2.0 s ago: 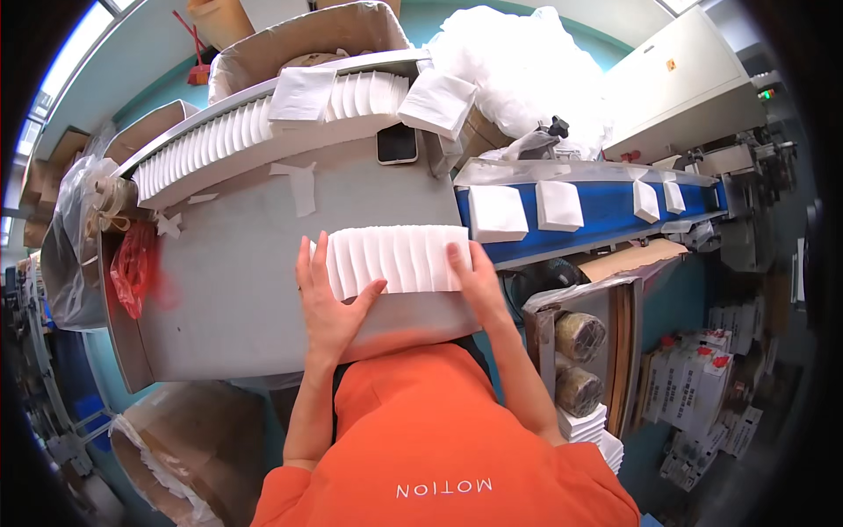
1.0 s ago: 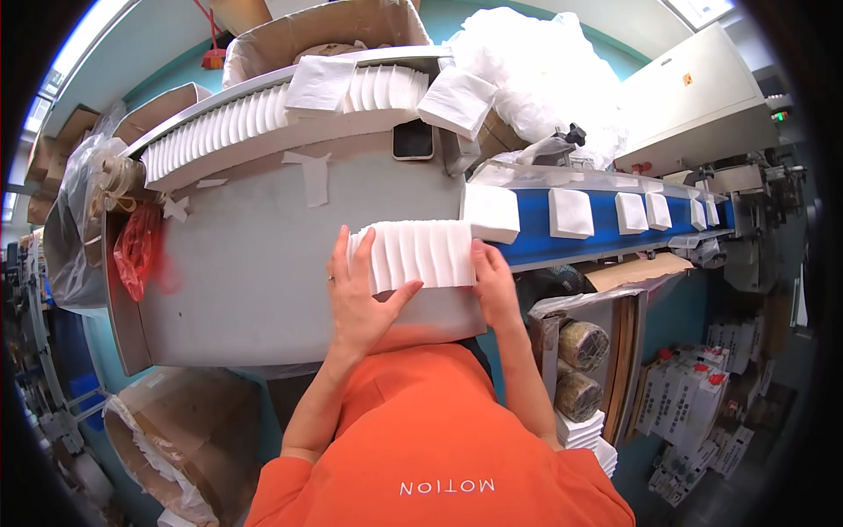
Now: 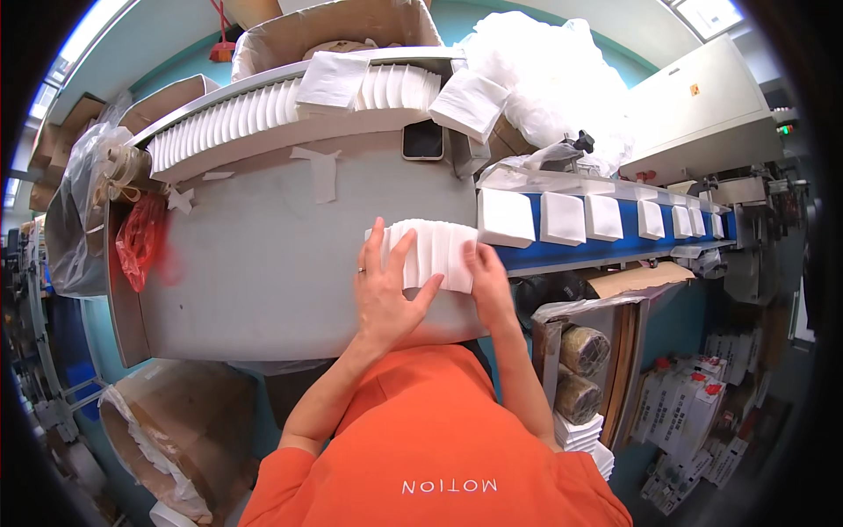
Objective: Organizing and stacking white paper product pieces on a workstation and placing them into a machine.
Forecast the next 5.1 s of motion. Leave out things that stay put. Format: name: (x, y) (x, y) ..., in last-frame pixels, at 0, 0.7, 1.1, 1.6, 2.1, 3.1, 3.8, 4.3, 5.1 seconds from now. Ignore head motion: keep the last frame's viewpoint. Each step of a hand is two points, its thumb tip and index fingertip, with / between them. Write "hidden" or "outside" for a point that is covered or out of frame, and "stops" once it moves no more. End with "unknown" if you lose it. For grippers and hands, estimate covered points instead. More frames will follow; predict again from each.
short row of folded white napkins: (424, 254) (420, 248) (433, 251) (417, 250) (428, 255) (442, 252) hidden hidden hidden
tape-wrapped cylindrical weight: (577, 399) (577, 399) (577, 399) (577, 399) (577, 399) (577, 399) (577, 399) (577, 399) (617, 364)
left hand: (438, 283)/(408, 231) (433, 275)/(417, 233) (442, 283)/(433, 241) (431, 272)/(408, 225) (435, 270)/(405, 234) (443, 276)/(433, 240) (365, 205)/(361, 171) (184, 188)/(172, 183) (616, 354)/(627, 331)
right hand: (468, 243)/(463, 245) (441, 248)/(438, 247) (445, 249)/(449, 245) (460, 255)/(446, 254) (450, 256)/(443, 256) (496, 247)/(482, 248) (548, 241)/(566, 249) (430, 320)/(432, 311) (592, 434)/(602, 429)

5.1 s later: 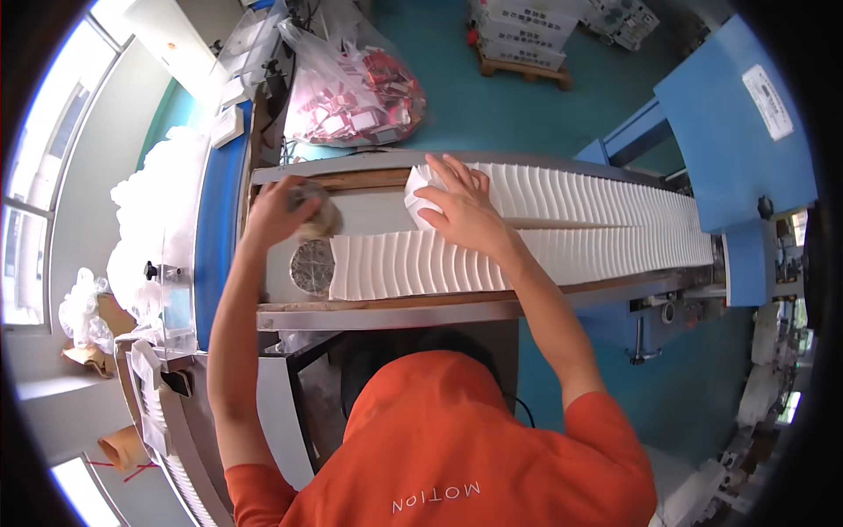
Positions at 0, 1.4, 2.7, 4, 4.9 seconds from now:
long row of folded white napkins: (428, 262) (428, 262) (428, 262) (419, 264) (286, 479)
tape-wrapped cylindrical weight: (314, 211) (349, 207) (408, 201) stops
left hand: (316, 202)/(300, 182) (392, 221)/(409, 206) (356, 211)/(353, 189) (293, 270)/(277, 253) (347, 521)/outside
right hand: (428, 215)/(425, 197) (425, 197)/(425, 197) (459, 191)/(470, 186) (513, 263)/(543, 250) (244, 431)/(213, 393)

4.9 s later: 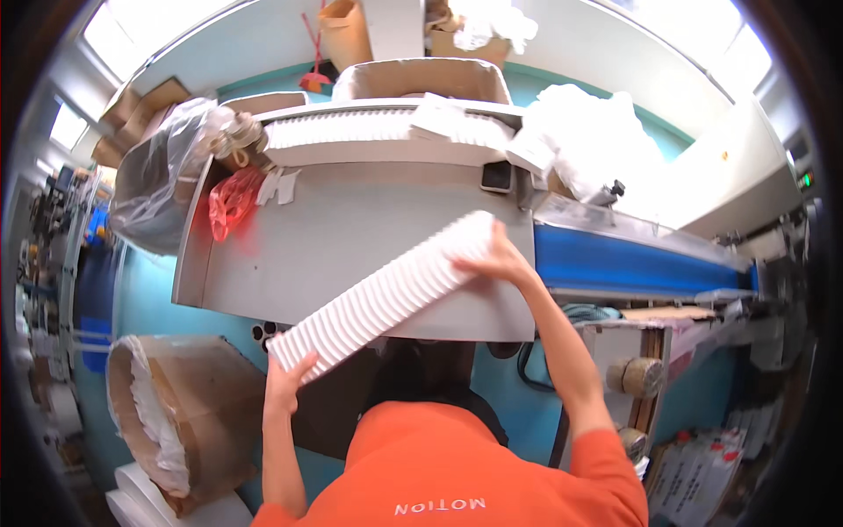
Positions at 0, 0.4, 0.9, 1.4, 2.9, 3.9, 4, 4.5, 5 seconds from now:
long row of folded white napkins: (385, 298) (382, 257) (399, 260) (409, 271) (417, 261) (422, 255) (412, 270) (425, 253) (424, 251)
left hand: (316, 356)/(290, 334) (385, 358)/(369, 351) (364, 261)/(359, 245) (383, 178)/(359, 163) (293, 234)/(256, 236) (307, 230)/(269, 232) (309, 230)/(271, 232) (316, 227)/(278, 228) (323, 227)/(284, 226)
right hand: (459, 266)/(487, 223) (374, 303)/(391, 300) (424, 361)/(434, 366) (466, 353)/(467, 349) (535, 258)/(524, 262) (551, 271)/(542, 274) (563, 259)/(547, 264) (555, 255)/(541, 262) (549, 255)/(539, 260)

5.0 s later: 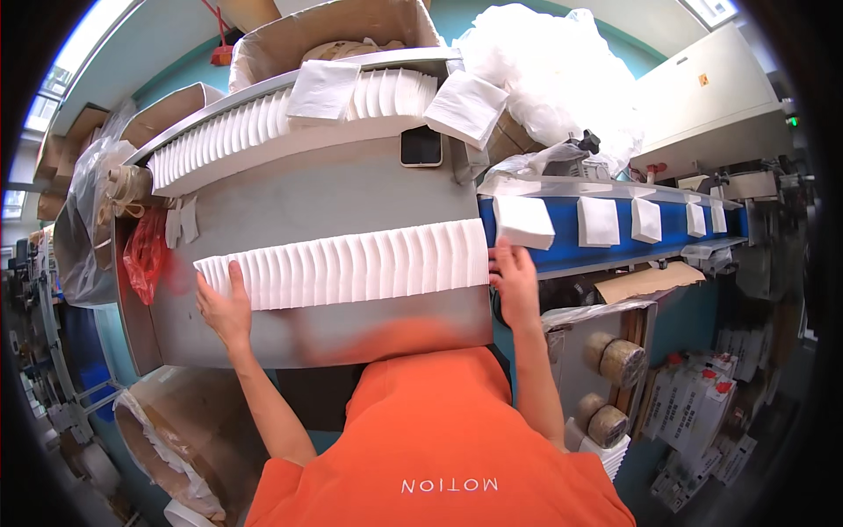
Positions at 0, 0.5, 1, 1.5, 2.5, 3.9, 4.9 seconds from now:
long row of folded white napkins: (345, 269) (347, 268) (348, 267) (349, 268) (357, 266) (364, 261) (373, 267)
right hand: (502, 241)/(492, 243) (497, 243)/(486, 248) (495, 241)/(483, 245) (503, 248)/(492, 250) (473, 259)/(459, 257) (464, 248)/(464, 244) (479, 268)/(471, 260)

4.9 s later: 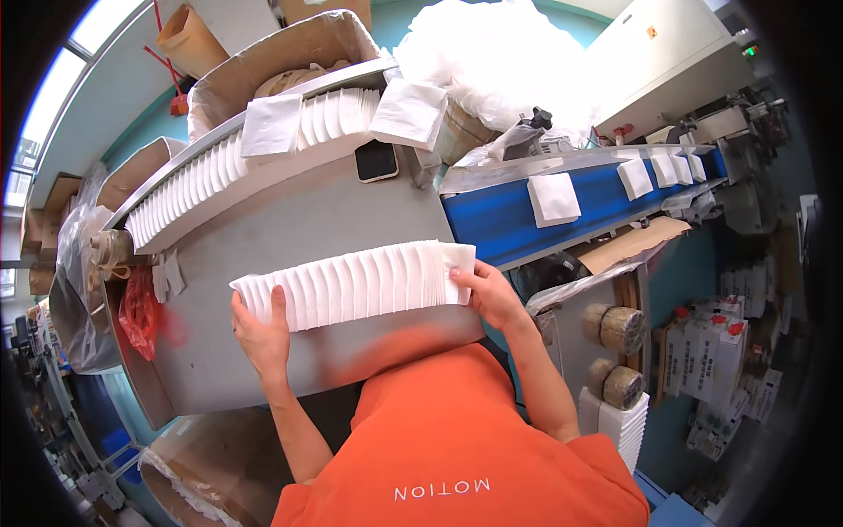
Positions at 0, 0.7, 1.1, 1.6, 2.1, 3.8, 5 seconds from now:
long row of folded white napkins: (352, 286) (354, 286) (358, 284) (359, 281) (360, 278) (374, 275) (380, 271)
left hand: (276, 289)/(235, 293) (293, 291)/(244, 287) (291, 293)/(247, 291) (296, 291)/(252, 289) (302, 291)/(259, 287) (342, 297)/(274, 264) (389, 295)/(327, 254)
right hand: (455, 266)/(447, 261) (489, 241)/(476, 244) (453, 281)/(443, 277) (452, 277)/(448, 271) (451, 268)/(439, 269) (454, 265)/(448, 259) (438, 265)/(428, 268)

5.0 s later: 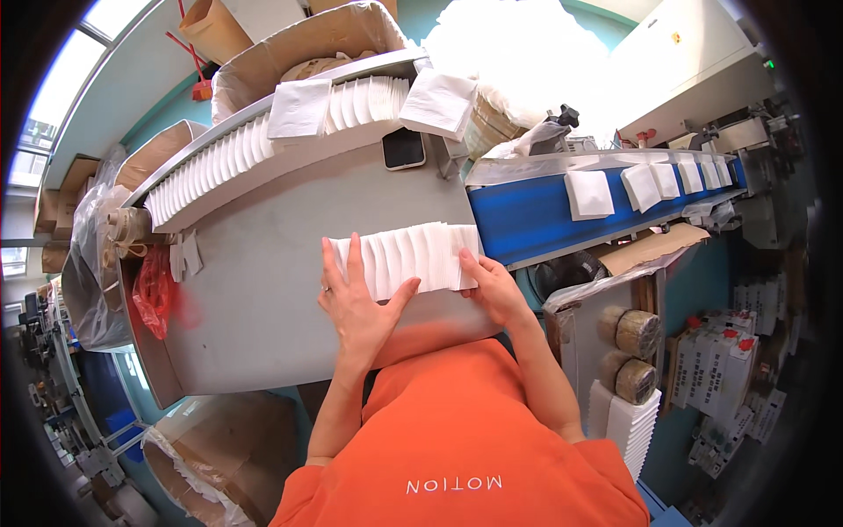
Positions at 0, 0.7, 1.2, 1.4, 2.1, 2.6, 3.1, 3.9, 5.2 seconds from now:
long row of folded white napkins: (403, 260) (407, 259) (412, 258) (410, 257) (414, 255) (415, 260) (426, 261) (416, 258) (437, 256)
left hand: (411, 283)/(351, 239) (431, 277)/(378, 229) (440, 278)/(396, 229) (435, 274)/(390, 228) (436, 277)/(404, 233) (436, 281)/(410, 241) (443, 282)/(417, 234) (432, 278)/(373, 237) (448, 277)/(423, 240)
right hand: (461, 257)/(450, 260) (465, 261)/(454, 263) (462, 240)/(461, 239) (460, 249)/(451, 245) (469, 257)/(458, 262) (446, 252)/(436, 253) (453, 251)/(441, 251) (450, 262)/(437, 264) (455, 258)/(443, 257)

